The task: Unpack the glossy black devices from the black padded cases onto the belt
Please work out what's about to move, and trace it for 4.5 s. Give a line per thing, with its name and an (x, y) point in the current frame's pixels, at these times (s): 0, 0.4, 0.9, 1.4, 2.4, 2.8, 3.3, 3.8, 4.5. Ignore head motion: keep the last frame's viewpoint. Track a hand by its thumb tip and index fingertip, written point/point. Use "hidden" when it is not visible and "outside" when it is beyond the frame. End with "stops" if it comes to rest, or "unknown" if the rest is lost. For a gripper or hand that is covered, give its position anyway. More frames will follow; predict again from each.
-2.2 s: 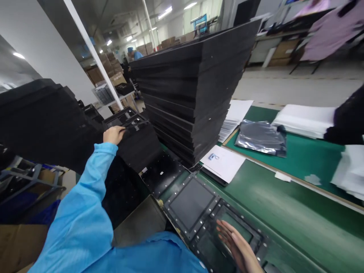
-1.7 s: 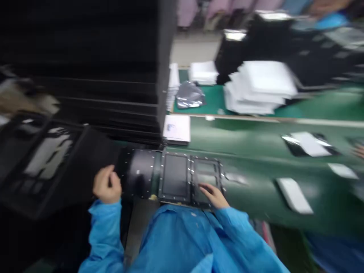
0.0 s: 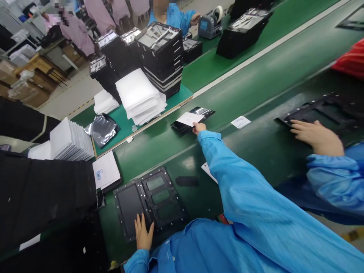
glossy black panel: (202, 114) (168, 207) (132, 270) (160, 205) (161, 200) (161, 199) (161, 199) (159, 196) (161, 199)
white paper note: (190, 119) (170, 177) (135, 220) (108, 224) (112, 232) stops
left hand: (150, 224)/(142, 216) (140, 206)/(142, 196) (122, 227)/(128, 218) (107, 228)/(109, 225) (141, 247)/(142, 242) (159, 226)/(149, 210) (144, 187)/(139, 181) (167, 221)/(167, 209) (128, 217)/(120, 209)
right hand: (192, 124)/(193, 124) (179, 189)/(176, 183) (146, 233)/(152, 227) (169, 200)/(172, 198) (169, 200)/(173, 191) (184, 217)/(189, 218) (164, 179)/(171, 183) (159, 180)/(156, 179) (179, 233)/(171, 221)

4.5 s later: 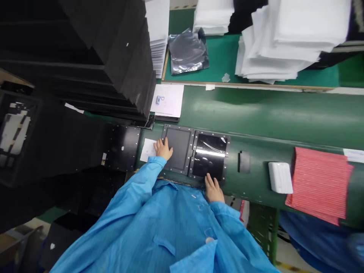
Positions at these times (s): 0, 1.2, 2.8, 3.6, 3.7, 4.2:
black studded case lid: (177, 149) (179, 150) (205, 157) hidden hidden hidden
black studded case lid: (123, 147) (123, 147) (138, 162) (214, 158) (212, 159) (210, 160)
flat metal pry tool: (245, 162) (245, 162) (245, 162) (236, 156) (233, 160) (232, 163)
left hand: (171, 148)/(164, 138) (177, 139)/(166, 131) (134, 162)/(131, 159) (230, 172)/(219, 155) (232, 178)/(220, 157) (232, 181)/(217, 157)
right hand: (208, 186)/(201, 175) (207, 184)/(200, 174) (151, 159)/(153, 155) (239, 162)/(247, 157) (239, 166)/(242, 158) (242, 168)/(239, 164)

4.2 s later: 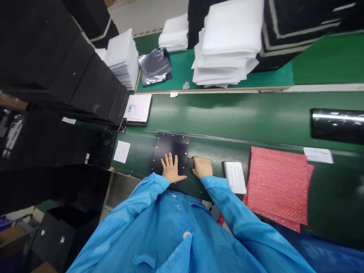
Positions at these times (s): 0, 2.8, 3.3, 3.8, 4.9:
glossy black panel: (340, 126) (340, 126) (340, 126) (286, 118) (172, 157)
black studded case lid: (171, 159) (139, 151) stops
flat metal pry tool: (191, 162) (204, 157) stops
right hand: (194, 166)/(193, 162) (138, 158)/(145, 158) (276, 130)/(269, 133) (281, 118)/(283, 120) (177, 159)/(183, 157)

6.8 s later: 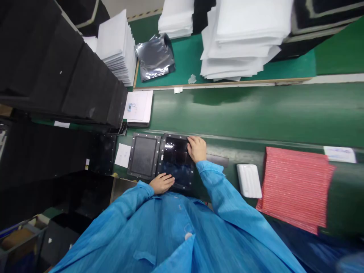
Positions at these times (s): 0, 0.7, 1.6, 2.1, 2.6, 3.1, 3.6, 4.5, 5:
black studded case lid: (144, 155) (144, 155) (146, 159) (173, 170) (179, 163) (169, 161) (169, 161) hidden hidden
black studded case lid: (102, 153) (102, 153) (102, 153) (102, 153) (102, 153) (107, 154) (127, 155) (179, 158) (180, 158)
flat metal pry tool: (218, 160) (218, 160) (218, 160) (218, 160) (218, 160) (218, 160) (218, 160) (212, 155) (202, 166)
left hand: (171, 187)/(176, 184) (145, 158)/(144, 149) (143, 154)/(134, 143) (174, 202)/(174, 193) (167, 195)/(168, 179) (97, 150)/(93, 150) unknown
right hand: (189, 143)/(186, 138) (175, 178)/(175, 167) (179, 192)/(173, 183) (184, 167)/(183, 164) (196, 166)/(198, 160) (144, 165)/(147, 161) (121, 174)/(128, 166) (207, 159)/(212, 150) (203, 169)/(203, 162)

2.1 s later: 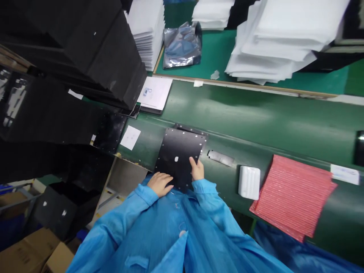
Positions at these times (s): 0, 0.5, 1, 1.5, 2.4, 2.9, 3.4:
black studded case lid: (179, 158) (185, 153) (176, 149) (176, 149) hidden hidden hidden
black studded case lid: (109, 132) (109, 132) (113, 133) (133, 137) (186, 148) (186, 148) (189, 146)
flat metal pry tool: (221, 158) (221, 158) (221, 158) (221, 158) (218, 152) (207, 159) (208, 156)
left hand: (173, 188)/(175, 180) (167, 181)/(169, 167) (104, 128)/(100, 127) unknown
right hand: (189, 157)/(188, 155) (201, 159)/(203, 154) (151, 148)/(153, 146) (127, 152)/(133, 148) (212, 155)/(218, 148) (206, 164)/(207, 157) (204, 163)/(203, 156)

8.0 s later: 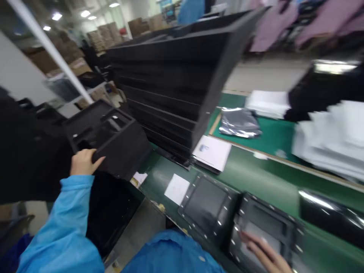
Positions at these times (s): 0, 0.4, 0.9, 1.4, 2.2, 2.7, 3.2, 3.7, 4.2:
glossy black panel: (334, 218) (334, 218) (345, 221) (264, 237) (271, 243) (271, 243) (272, 240) (263, 233) (263, 234)
black studded case base: (267, 235) (267, 235) (267, 235) (267, 235) (277, 244) (282, 254) (260, 238) (260, 238) (257, 237)
black foam tray: (100, 129) (141, 141) hidden hidden hidden hidden hidden hidden hidden
left hand: (101, 157)/(97, 150) (190, 239)/(186, 230) (208, 255)/(204, 245) (193, 231)/(194, 229) (230, 247)/(225, 224) (247, 197)/(243, 191) outside outside (235, 247)/(228, 223)
right hand: (244, 238)/(237, 229) outside (353, 234)/(355, 234) (288, 254)/(289, 254) outside (296, 224)/(289, 216) (289, 220)/(291, 212) (266, 217)/(256, 205) outside

